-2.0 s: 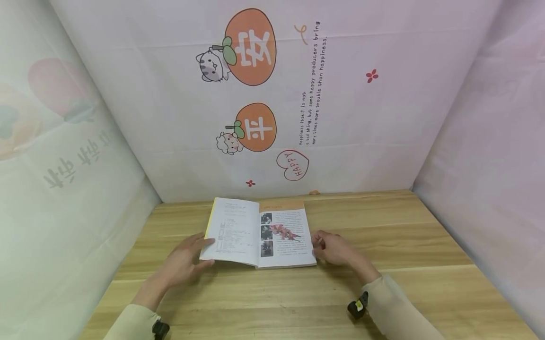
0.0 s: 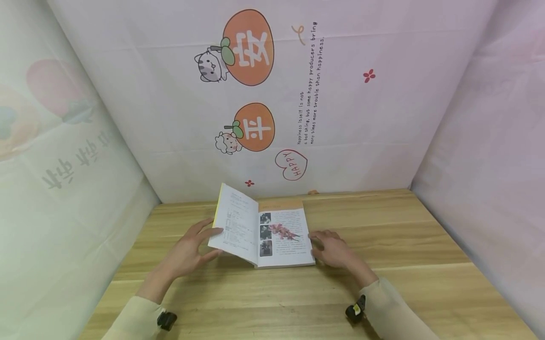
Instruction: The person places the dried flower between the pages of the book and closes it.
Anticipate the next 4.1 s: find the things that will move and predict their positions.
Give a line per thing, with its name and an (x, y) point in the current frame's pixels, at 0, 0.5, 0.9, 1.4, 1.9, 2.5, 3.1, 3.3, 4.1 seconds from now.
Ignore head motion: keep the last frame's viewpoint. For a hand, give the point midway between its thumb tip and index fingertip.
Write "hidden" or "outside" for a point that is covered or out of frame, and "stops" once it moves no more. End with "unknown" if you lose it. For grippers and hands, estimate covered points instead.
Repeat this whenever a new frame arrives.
left hand: (226, 242) (228, 240) (231, 237) (229, 230) (228, 228) (232, 232) (235, 232) (237, 231) (242, 230)

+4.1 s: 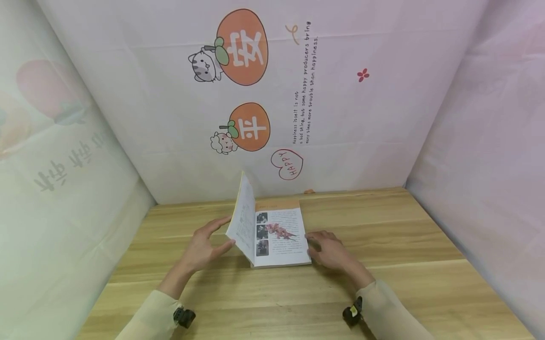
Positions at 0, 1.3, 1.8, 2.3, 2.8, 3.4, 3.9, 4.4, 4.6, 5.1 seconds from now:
yellow paperback book: (265, 230) (276, 229) stops
left hand: (238, 230) (259, 229) (267, 229) (271, 230) (279, 232) (286, 235) (291, 240) (294, 243) (295, 244) (297, 248)

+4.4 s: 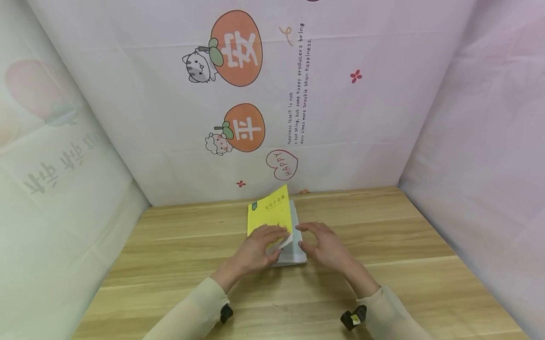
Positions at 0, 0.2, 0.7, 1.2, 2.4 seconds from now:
left hand: (290, 243) (291, 244) (294, 248) (282, 246) (233, 231)
right hand: (302, 236) (302, 237) (301, 242) (302, 245) (307, 252)

